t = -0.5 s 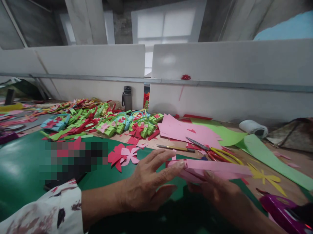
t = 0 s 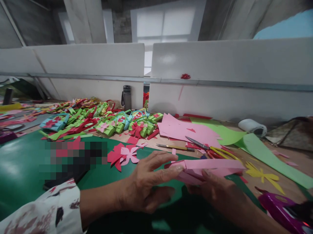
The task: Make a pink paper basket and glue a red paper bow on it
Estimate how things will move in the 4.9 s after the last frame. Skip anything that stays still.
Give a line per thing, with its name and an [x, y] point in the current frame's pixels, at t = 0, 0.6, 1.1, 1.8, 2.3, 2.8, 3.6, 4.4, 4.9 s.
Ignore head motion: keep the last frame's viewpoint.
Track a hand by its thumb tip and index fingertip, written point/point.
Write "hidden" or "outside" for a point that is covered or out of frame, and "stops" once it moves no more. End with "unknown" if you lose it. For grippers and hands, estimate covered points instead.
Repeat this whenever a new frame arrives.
pink paper basket: [197, 172] [187, 174] [183, 180] [185, 178] [184, 179] [183, 182] [182, 173] [178, 171] [179, 174]
left hand: [171, 191]/[190, 168] [171, 167]/[177, 167] [174, 170]/[179, 159] [174, 176]/[185, 159] [176, 191]/[190, 160] [174, 173]/[182, 163] [176, 159]/[176, 166] [168, 154]/[176, 169] [171, 156]/[177, 172]
right hand: [200, 166]/[187, 175] [193, 166]/[185, 180] [192, 166]/[185, 190] [191, 163]/[184, 189] [193, 164]/[187, 193] [188, 167]/[181, 183] [184, 170]/[189, 184] [198, 184]/[187, 176] [197, 185]/[189, 181]

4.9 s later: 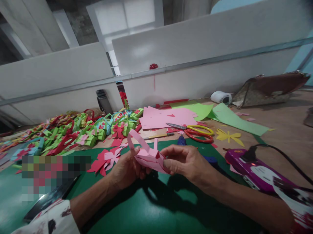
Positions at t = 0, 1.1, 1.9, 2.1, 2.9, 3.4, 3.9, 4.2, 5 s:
pink paper basket: [150, 159] [154, 161] [152, 157] [151, 155] [155, 155] [156, 153] [156, 157] [156, 156] [156, 150]
left hand: [141, 146]/[153, 158] [145, 148]/[153, 160] [142, 146]/[152, 157] [141, 144]/[152, 151] [142, 145]/[153, 157] [146, 163]/[141, 141] [147, 164]/[150, 147] [144, 162]/[147, 146] [137, 151]/[137, 153]
right hand: [160, 164]/[159, 163] [165, 158]/[168, 168] [166, 158]/[161, 159] [167, 156]/[161, 155] [166, 161]/[157, 147] [162, 160]/[161, 144] [162, 162]/[160, 147] [163, 161]/[159, 146] [162, 153]/[159, 141]

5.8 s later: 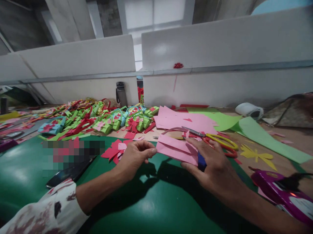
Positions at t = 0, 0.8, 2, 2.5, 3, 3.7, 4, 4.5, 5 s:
pink paper basket: [177, 150] [169, 145] [173, 147] [175, 146] [173, 146] [171, 147] [171, 149] [176, 150] [177, 152]
left hand: [159, 150]/[154, 152] [158, 149]/[151, 153] [158, 151]/[152, 157] [157, 144]/[154, 150] [157, 144]/[162, 153] [160, 150]/[160, 152] [158, 149]/[161, 150] [156, 144]/[161, 158] [160, 150]/[162, 159]
right hand: [186, 158]/[185, 140] [190, 152]/[191, 139] [192, 153]/[198, 163] [195, 151]/[199, 161] [192, 149]/[197, 161] [195, 149]/[194, 164] [191, 158]/[188, 163] [186, 160]/[188, 164] [183, 163]/[190, 170]

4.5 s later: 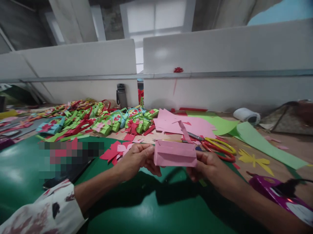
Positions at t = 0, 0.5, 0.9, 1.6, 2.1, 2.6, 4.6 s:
pink paper basket: [175, 153] [176, 156] [175, 156] [173, 157] [171, 156] [170, 160] [168, 163]
left hand: [156, 147]/[161, 161] [160, 153]/[162, 162] [160, 164]/[162, 163] [157, 160]/[153, 170] [148, 156]/[151, 164] [148, 158]/[153, 167] unknown
right hand: [185, 164]/[187, 167] [182, 167]/[189, 174] [182, 160]/[185, 166] [192, 157]/[194, 167] [193, 160]/[195, 171] [197, 163]/[196, 172] [192, 164]/[186, 168]

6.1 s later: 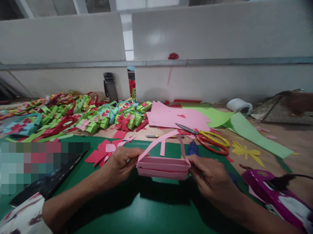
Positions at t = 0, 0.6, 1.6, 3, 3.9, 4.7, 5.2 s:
pink paper basket: [163, 166] [160, 163] [160, 160] [164, 154] [160, 158] [163, 159] [177, 164]
left hand: [142, 157]/[148, 163] [145, 153]/[146, 161] [154, 161]/[151, 165] [151, 158]/[149, 159] [139, 143]/[147, 149] [172, 139]/[167, 134] [184, 159]/[186, 153]
right hand: [189, 163]/[182, 169] [184, 163]/[183, 174] [187, 169]/[188, 170] [182, 158]/[188, 170] [179, 163]/[185, 176] [183, 168]/[185, 179] [179, 167]/[175, 162]

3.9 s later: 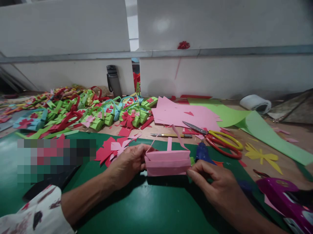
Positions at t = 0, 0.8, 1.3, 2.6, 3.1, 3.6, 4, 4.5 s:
pink paper basket: [168, 162] [171, 163] [189, 174] [190, 180] [189, 187] [172, 185] [176, 171] [165, 162]
left hand: [146, 146]/[154, 152] [185, 146]/[178, 139] [199, 169]/[200, 163] [192, 155]/[190, 135] [179, 156]/[174, 159] [159, 146]/[159, 151] [164, 184]/[160, 152] [163, 172]/[161, 159]
right hand: [189, 169]/[195, 182] [193, 175]/[195, 186] [191, 176]/[185, 170] [211, 170]/[205, 178] [214, 158]/[195, 160] [187, 172]/[187, 145] [194, 161]/[194, 143] [185, 182]/[189, 151]

